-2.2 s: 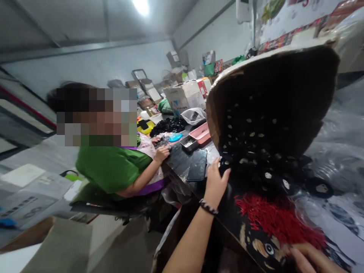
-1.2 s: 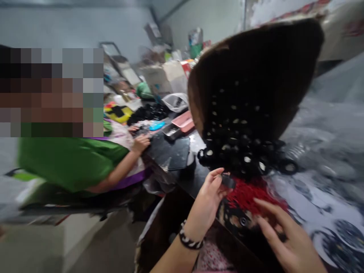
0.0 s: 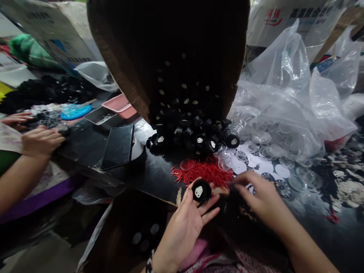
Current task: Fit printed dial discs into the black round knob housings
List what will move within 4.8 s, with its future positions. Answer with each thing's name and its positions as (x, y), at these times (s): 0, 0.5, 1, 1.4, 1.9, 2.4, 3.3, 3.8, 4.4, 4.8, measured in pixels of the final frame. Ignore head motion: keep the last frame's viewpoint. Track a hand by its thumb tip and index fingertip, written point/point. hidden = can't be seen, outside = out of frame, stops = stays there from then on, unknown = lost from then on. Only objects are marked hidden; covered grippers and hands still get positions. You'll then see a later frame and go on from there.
black round knob housing: (201, 191) (192, 188) (204, 195) (206, 206) (187, 203) (189, 200) (198, 193) (199, 201) (200, 198) (201, 197)
black printed dial disc: (235, 190) (210, 193) (207, 198) (206, 206) (187, 202) (189, 200) (200, 194) (202, 205) (201, 198) (203, 197)
red pointer needle: hidden hidden hidden hidden hidden hidden (201, 198) (204, 207) (203, 202) (206, 201)
left hand: (191, 186)/(201, 181) (182, 186)/(188, 176) (202, 197)/(205, 184) (210, 209)/(211, 194) (186, 202)/(188, 193) (187, 200)/(190, 191) (200, 198)/(201, 188) (202, 208)/(201, 195) (201, 205)/(202, 190) (199, 200)/(201, 190)
right hand: (239, 183)/(235, 185) (219, 191)/(214, 183) (213, 192)/(210, 192) (213, 202)/(210, 194) (213, 190)/(211, 190) (216, 198)/(215, 198) (209, 198)/(205, 206) (210, 206)/(209, 215) (211, 203)/(211, 213) (211, 198)/(206, 205)

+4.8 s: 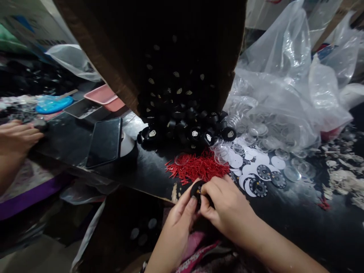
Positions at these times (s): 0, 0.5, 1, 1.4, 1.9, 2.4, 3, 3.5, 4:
black round knob housing: (197, 192) (206, 193) (200, 186) (208, 198) hidden hidden hidden hidden hidden
black printed dial disc: (200, 192) (207, 194) (200, 185) hidden hidden hidden hidden hidden hidden
red pointer needle: (203, 196) (206, 194) (200, 186) hidden hidden hidden hidden hidden hidden
clear plastic cover: hidden hidden (200, 184) (208, 197) hidden hidden hidden hidden hidden
black round knob housing: (143, 137) (143, 137) (143, 137) (143, 137) (143, 137) (143, 137) (147, 132) (198, 196) (205, 199)
black printed dial disc: (258, 187) (258, 187) (258, 187) (258, 187) (258, 187) (258, 187) (258, 187) (258, 187) (267, 180)
left hand: (195, 195)/(197, 185) (194, 191)/(202, 185) (192, 181)/(201, 179) (212, 203)/(210, 180) (207, 211)/(209, 190) (141, 224)/(140, 210) (156, 137)/(140, 122) (191, 196)/(193, 183) (197, 193)/(206, 187)
right hand: (208, 192)/(203, 199) (246, 148)/(238, 138) (207, 199)/(200, 181) (212, 176)/(216, 192) (194, 191)/(205, 201) (200, 191)/(197, 198) (203, 186)/(198, 191) (254, 187)/(255, 168) (263, 174)/(257, 161)

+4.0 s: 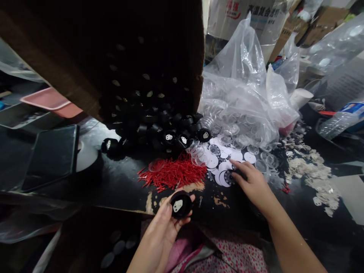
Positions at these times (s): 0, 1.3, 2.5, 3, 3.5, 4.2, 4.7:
black round knob housing: (181, 205) (177, 205) (134, 207) (134, 214) (144, 216) (158, 201) (158, 209)
black printed dial disc: (238, 176) (176, 206) (125, 210) (124, 218) (135, 220) (155, 204) (157, 215)
red pointer needle: hidden hidden hidden hidden hidden (158, 208) (158, 217)
left hand: (170, 200)/(181, 192) (176, 209)/(179, 193) (124, 209)/(130, 194) (121, 217)/(138, 203) (127, 224)/(141, 200) (157, 207)/(158, 196) (160, 216)/(159, 200)
right hand: (236, 170)/(230, 159) (183, 200)/(182, 195) (161, 193)/(153, 198) unknown

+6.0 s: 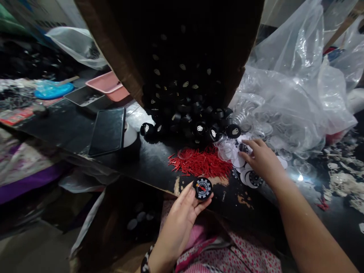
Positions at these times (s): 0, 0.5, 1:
black round knob housing: (202, 188) (197, 187) (192, 191)
black printed dial disc: (203, 188) (197, 187) (193, 190)
red pointer needle: (202, 188) (197, 186) (193, 190)
left hand: (194, 187)/(201, 182) (187, 183)/(199, 182) (191, 186)/(198, 185)

